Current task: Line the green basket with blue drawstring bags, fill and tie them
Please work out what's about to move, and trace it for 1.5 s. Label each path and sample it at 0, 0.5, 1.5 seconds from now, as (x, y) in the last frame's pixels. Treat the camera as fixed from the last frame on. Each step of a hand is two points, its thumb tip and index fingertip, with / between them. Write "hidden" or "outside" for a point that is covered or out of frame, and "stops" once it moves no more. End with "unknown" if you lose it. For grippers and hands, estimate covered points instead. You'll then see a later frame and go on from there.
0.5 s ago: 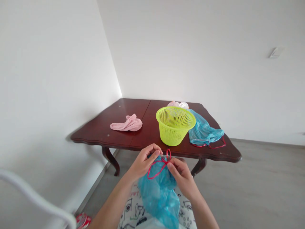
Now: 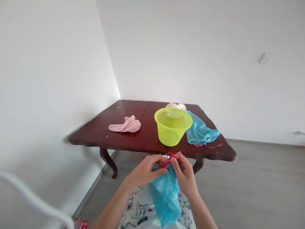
blue plastic bag with red drawstring: (166, 192) (160, 178) (161, 186)
left hand: (169, 171)/(167, 166) (152, 148)/(151, 149) (150, 170)/(160, 158)
right hand: (173, 157)/(171, 163) (196, 159)/(190, 166) (165, 164)/(162, 165)

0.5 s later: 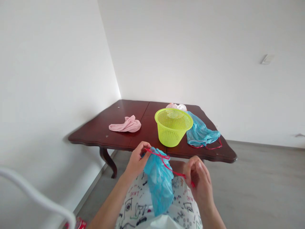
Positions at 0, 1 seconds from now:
blue plastic bag with red drawstring: (159, 179) (161, 188)
left hand: (152, 149)/(151, 150) (150, 170)/(159, 158)
right hand: (196, 160)/(190, 168) (164, 165)/(162, 166)

